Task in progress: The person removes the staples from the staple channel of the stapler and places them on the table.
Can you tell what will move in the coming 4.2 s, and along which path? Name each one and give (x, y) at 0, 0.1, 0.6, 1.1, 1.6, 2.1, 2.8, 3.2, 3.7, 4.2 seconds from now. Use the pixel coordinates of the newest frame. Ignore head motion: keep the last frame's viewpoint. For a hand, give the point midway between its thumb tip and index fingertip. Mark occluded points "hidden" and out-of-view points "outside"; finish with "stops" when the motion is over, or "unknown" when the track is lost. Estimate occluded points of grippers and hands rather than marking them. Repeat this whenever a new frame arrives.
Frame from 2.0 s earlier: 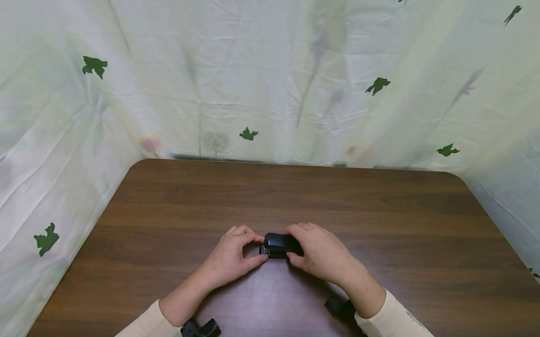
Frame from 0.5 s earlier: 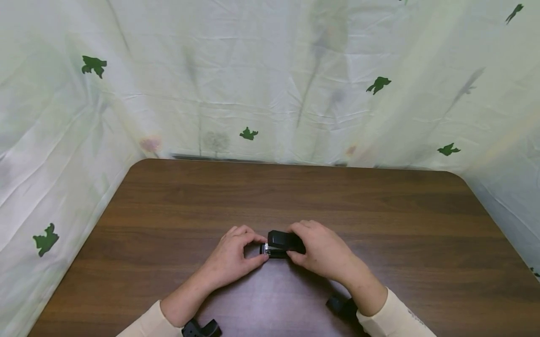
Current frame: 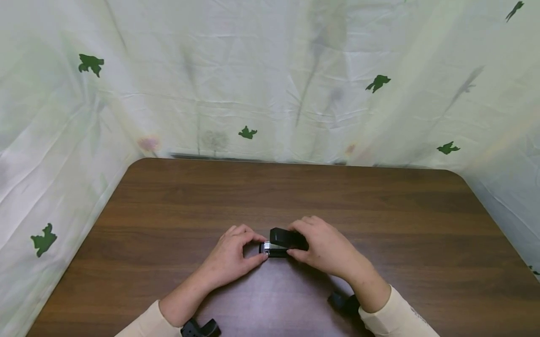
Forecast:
right hand: (280, 243) (280, 243) (280, 243) (281, 243) (283, 241) (284, 242) (288, 240) (290, 239) (297, 242) (300, 242)

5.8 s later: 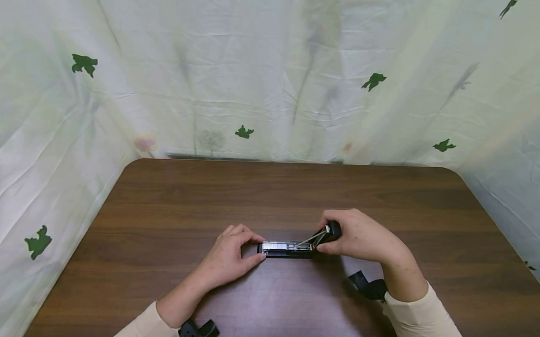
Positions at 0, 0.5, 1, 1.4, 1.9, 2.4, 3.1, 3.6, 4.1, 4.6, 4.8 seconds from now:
right hand: (312, 242) (316, 243) (319, 243) (328, 244) (331, 246) (305, 235) (291, 239) (283, 245) (281, 248) stops

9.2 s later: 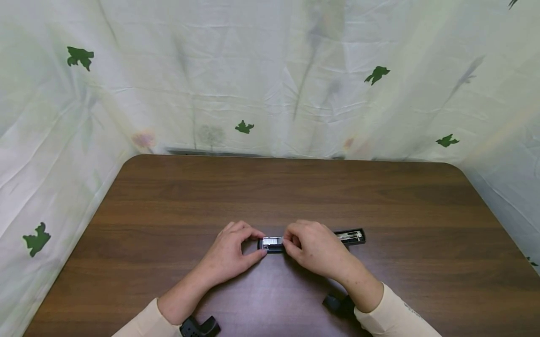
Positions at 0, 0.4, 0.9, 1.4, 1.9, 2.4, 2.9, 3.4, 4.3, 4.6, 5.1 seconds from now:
silver staple strip: (282, 240) (281, 240) (282, 240) (282, 240) (284, 240) (286, 265) stops
right hand: (278, 244) (278, 244) (278, 245) (278, 244) (281, 246) (285, 265) (291, 265) (289, 264) (275, 245) (274, 246) (272, 249)

